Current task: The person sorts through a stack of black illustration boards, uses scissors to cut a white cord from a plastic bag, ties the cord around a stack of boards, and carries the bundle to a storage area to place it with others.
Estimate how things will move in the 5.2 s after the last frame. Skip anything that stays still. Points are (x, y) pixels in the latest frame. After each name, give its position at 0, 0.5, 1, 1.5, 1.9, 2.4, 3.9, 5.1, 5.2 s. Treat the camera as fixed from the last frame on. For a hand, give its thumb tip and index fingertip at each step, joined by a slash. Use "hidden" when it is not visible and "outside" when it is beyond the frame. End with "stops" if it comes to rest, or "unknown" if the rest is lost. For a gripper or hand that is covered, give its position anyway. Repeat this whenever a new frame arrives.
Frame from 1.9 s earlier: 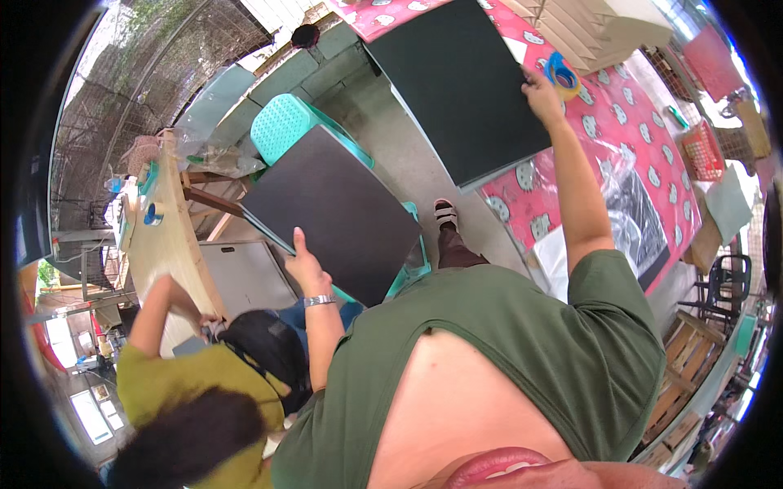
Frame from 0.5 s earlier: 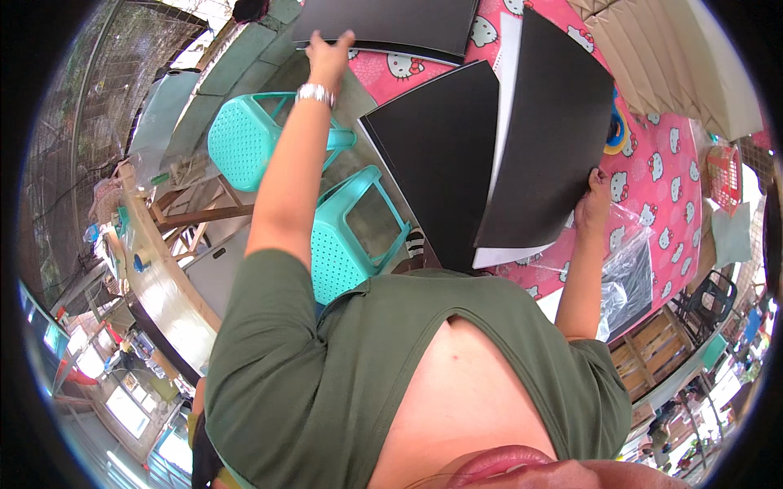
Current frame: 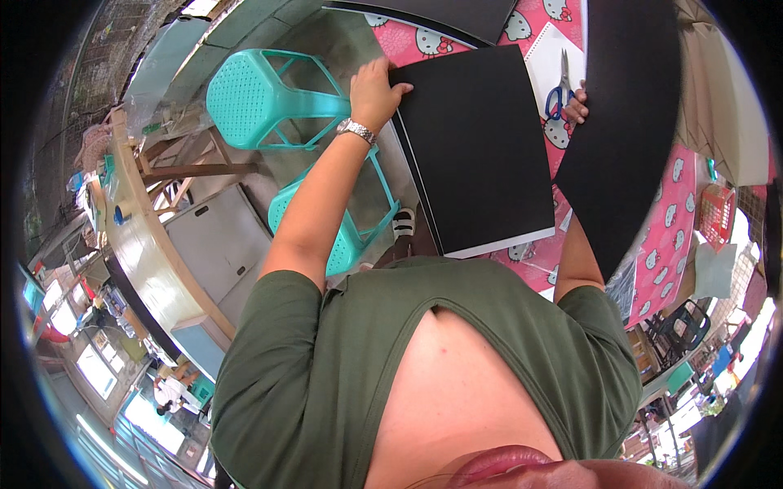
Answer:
few black-and-white illustration boards: (621, 128) (664, 188) (619, 158) (493, 18) (471, 20) (459, 1) (459, 1) hidden hidden
black illustration board: (477, 149) (420, 114) (467, 147) (494, 155) (494, 159) (477, 156) (441, 43) outside outside
thick stack of black illustration boards: (471, 183) (471, 183) (471, 183) (471, 183) (471, 183) (471, 183) (471, 183) (451, 175) (449, 175)
left hand: (408, 84)/(391, 68) (322, 54)/(318, 48) (382, 88)/(371, 72) (479, 185)/(469, 145) (467, 190)/(469, 157) (430, 157)/(383, 138) (356, 181)/(372, 179) (405, 139)/(396, 135) (400, 142)/(389, 136)
right hand: (604, 103)/(589, 97) (614, 126)/(596, 122) (617, 120)/(596, 119) outside (478, 11)/outside (541, 101)/(550, 96) (489, 137)/(485, 129) (492, 137)/(497, 146) (489, 137)/(494, 143)

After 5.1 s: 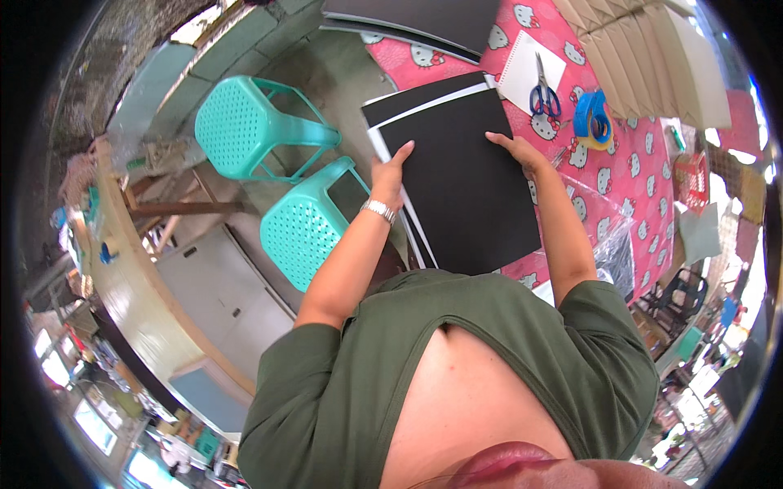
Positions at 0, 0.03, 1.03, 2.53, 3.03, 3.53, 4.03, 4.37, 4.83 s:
thick stack of black illustration boards: (455, 177) (454, 176) (465, 86) (510, 110) stops
left hand: (412, 144)/(398, 145) (408, 147)/(393, 146) (379, 104)/(389, 73) (430, 92)/(496, 54) (426, 86)/(495, 53) (425, 89)/(496, 55) (428, 94)/(498, 59) stops
right hand: (490, 135)/(491, 146) (488, 135)/(489, 144) (515, 151)/(547, 119) (527, 212)/(576, 204) (528, 208)/(545, 199) (507, 209)/(544, 182) (513, 204)/(527, 206) (516, 203)/(527, 208) (513, 200)/(550, 181)

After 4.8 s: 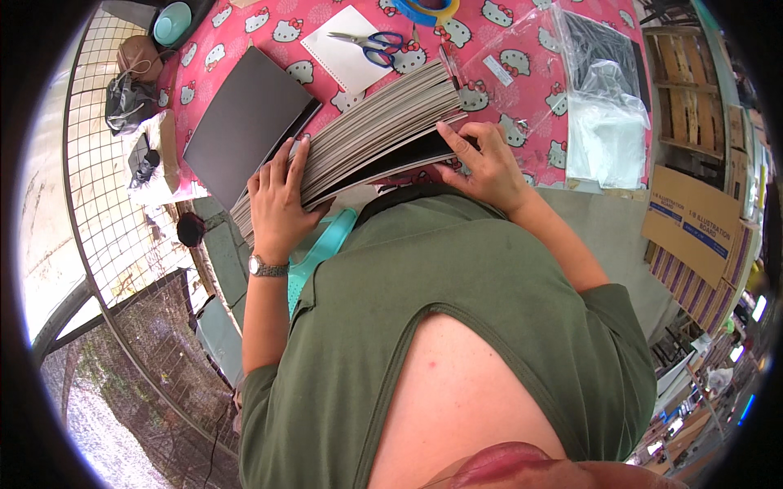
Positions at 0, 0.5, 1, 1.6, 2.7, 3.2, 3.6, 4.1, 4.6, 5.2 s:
right hand: (450, 166)/(445, 129) (450, 165)/(450, 141) (448, 165)/(447, 141) (444, 165)/(445, 134) (440, 162)/(444, 125) (442, 158)/(450, 138) (444, 154)/(448, 137) (442, 157)/(436, 121) (444, 157)/(442, 138) (441, 156)/(432, 119)

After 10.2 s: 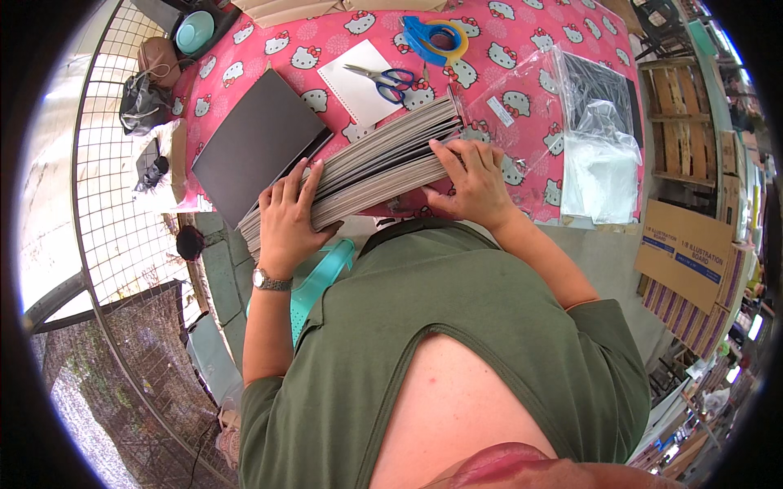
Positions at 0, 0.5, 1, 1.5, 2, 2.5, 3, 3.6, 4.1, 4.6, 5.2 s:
right hand: (434, 192)/(438, 147) (434, 190)/(437, 150) (431, 189)/(437, 148) (428, 188)/(437, 142) (429, 186)/(435, 144) (426, 187)/(428, 133) (427, 185)/(433, 142) (424, 186)/(431, 137) (426, 186)/(430, 138) (425, 185)/(429, 133) (430, 189)/(431, 141)

